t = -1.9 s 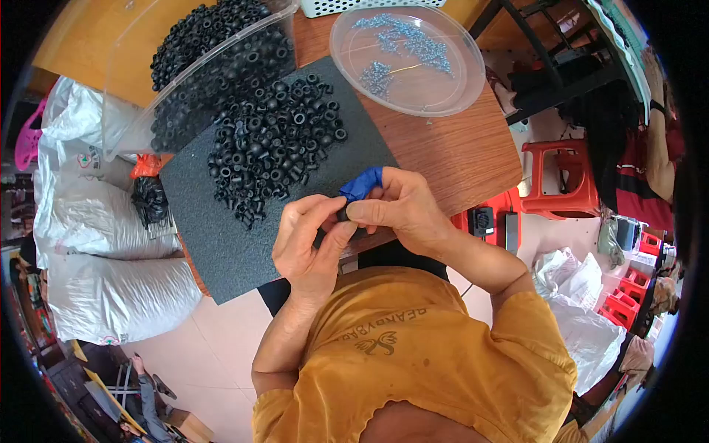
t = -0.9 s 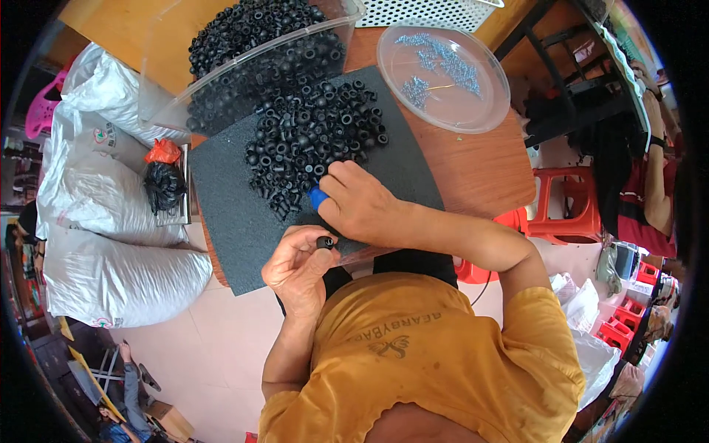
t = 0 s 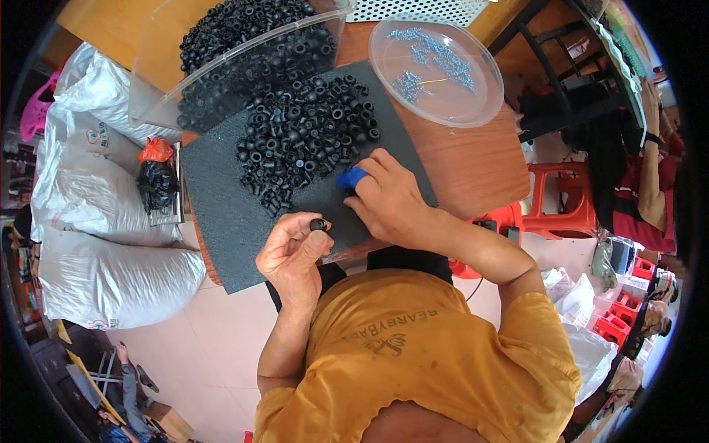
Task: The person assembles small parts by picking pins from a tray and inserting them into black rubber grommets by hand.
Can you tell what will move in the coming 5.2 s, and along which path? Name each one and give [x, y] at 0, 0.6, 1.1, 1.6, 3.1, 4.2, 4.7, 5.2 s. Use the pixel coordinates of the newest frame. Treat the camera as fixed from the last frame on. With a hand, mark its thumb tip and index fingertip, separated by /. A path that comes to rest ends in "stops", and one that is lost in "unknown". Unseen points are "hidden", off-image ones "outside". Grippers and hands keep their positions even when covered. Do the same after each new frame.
black rubber grommet: [318, 225] [329, 207] [341, 198] [347, 197] [369, 203] [373, 212] stops
left hand: [323, 231]/[314, 217] [333, 210]/[326, 199] [343, 202]/[337, 190] [349, 200]/[345, 189] [370, 205]/[368, 190] [376, 219]/[375, 199] stops
right hand: [355, 201]/[355, 187] [359, 210]/[368, 195] [361, 216]/[370, 201] [367, 210]/[373, 194] [383, 199]/[391, 186] [389, 209]/[391, 191] [391, 208]/[392, 195] [396, 210]/[398, 197]

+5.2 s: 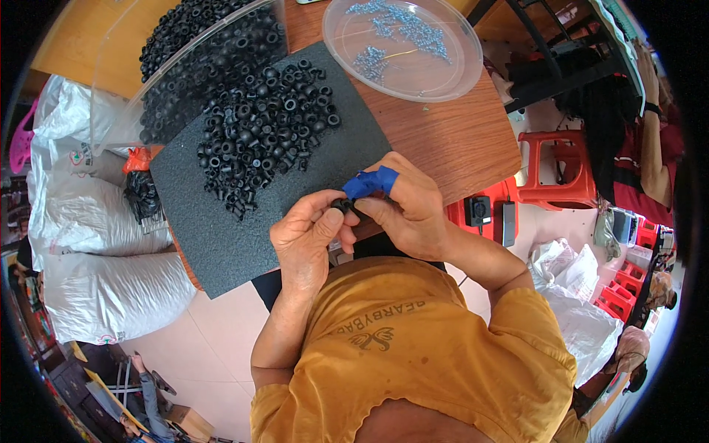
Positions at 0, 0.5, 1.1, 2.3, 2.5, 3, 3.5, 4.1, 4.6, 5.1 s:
left hand: [339, 209]/[341, 194] [337, 209]/[340, 194] [334, 204]/[341, 194] [332, 195]/[336, 188] [328, 189]/[339, 191] [328, 193]/[347, 205] [327, 193]/[347, 204] [340, 142]/[339, 123] [342, 129]/[342, 116] [345, 132]/[345, 122]
right hand: [363, 201]/[361, 188] [359, 201]/[357, 189] [355, 203]/[356, 196] [343, 213]/[360, 205] [343, 210]/[363, 203] [350, 216]/[367, 209] [354, 223]/[367, 215] outside outside [381, 81]/[394, 69]

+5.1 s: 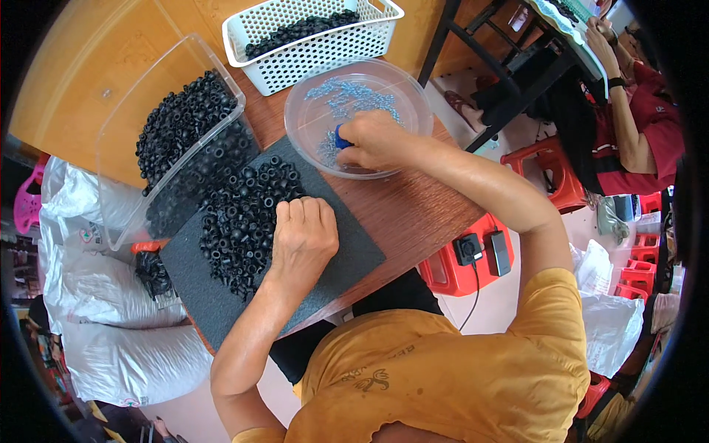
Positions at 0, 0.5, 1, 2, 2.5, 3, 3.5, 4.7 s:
left hand: [318, 216]/[316, 208] [323, 214]/[320, 207] [328, 241]/[330, 230] [321, 276]/[306, 254] [320, 281]/[308, 262] [298, 294]/[292, 280] [291, 293]/[286, 281] [292, 288]/[287, 276]
right hand: [343, 161]/[353, 146] [355, 148]/[363, 142] [358, 160]/[360, 153] [327, 269]/[321, 262] [331, 280]/[321, 272] [306, 264]/[311, 253] [303, 260]/[308, 254] [309, 254]/[302, 246]

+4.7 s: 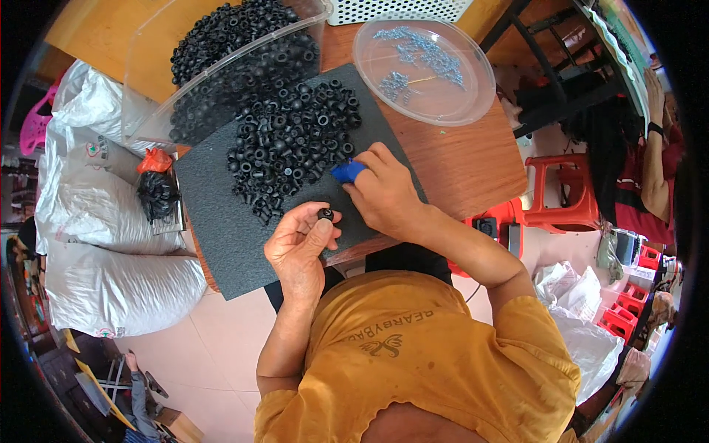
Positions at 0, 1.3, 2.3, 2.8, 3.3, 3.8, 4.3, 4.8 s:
black rubber grommet: [325, 215] [353, 209] [359, 212] [359, 207] [365, 209] [365, 203] [365, 206] [363, 209]
left hand: [327, 218]/[323, 204] [354, 214]/[352, 198] [361, 217]/[361, 203] [360, 213]/[360, 197] [358, 209]/[360, 203] [357, 202]/[360, 198] [353, 201]/[359, 196] [356, 206]/[370, 211]
right hand: [350, 187]/[347, 175] [371, 204]/[370, 182] [371, 208]/[369, 193] [374, 204]/[373, 196] [375, 218]/[379, 199] [363, 222]/[373, 193] [367, 217]/[385, 207] [370, 220]/[388, 218]

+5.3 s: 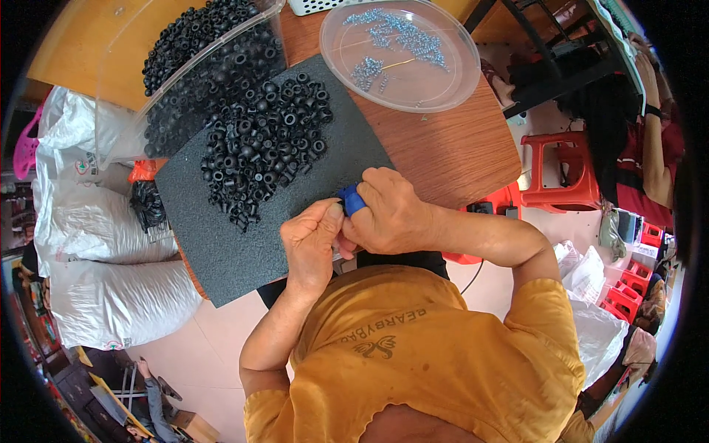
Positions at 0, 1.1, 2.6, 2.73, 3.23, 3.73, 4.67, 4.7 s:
left hand: [335, 206]/[350, 207] [334, 205]/[351, 208] [325, 154]/[328, 141] [326, 154]/[330, 141] [331, 176]/[341, 160] [335, 182]/[342, 167] [321, 187]/[324, 171] [321, 189]/[323, 170]
right hand: [357, 224]/[374, 219] [356, 226]/[374, 219] [396, 75]/[404, 71] [389, 86]/[393, 81] [398, 82]/[403, 76] [382, 92]/[392, 82] [392, 96]/[393, 85] [387, 105]/[387, 93]

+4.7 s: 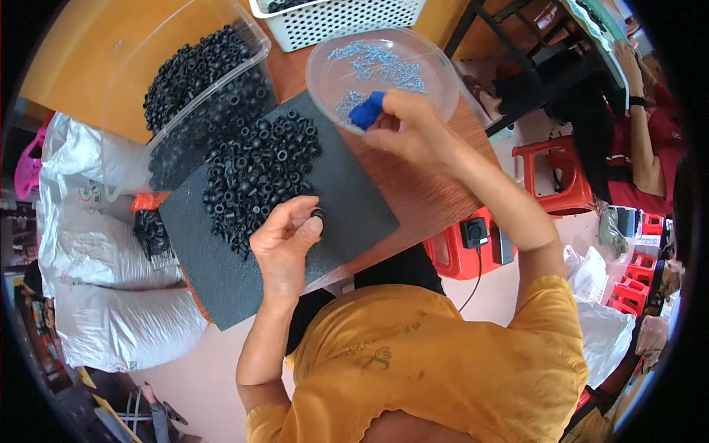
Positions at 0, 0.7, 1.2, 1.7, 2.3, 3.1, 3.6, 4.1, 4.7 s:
black rubber grommet: [318, 214] [319, 226] [320, 236] [320, 240] [309, 239] [307, 230] [315, 237] [314, 236] [326, 239]
left hand: [315, 218]/[316, 201] [315, 238]/[320, 223] [312, 236]/[317, 221] [320, 241]/[321, 225] [304, 239]/[308, 228] [303, 233]/[304, 220] [312, 242]/[310, 225] [311, 238]/[309, 224] [324, 243]/[324, 228]
right hand: [372, 137]/[371, 125] [325, 238]/[316, 227] [334, 239]/[331, 228] [336, 235]/[332, 225] [321, 188]/[321, 180] [322, 244]/[321, 234] [333, 247]/[338, 235] [332, 245]/[335, 225] [335, 235]/[342, 222]

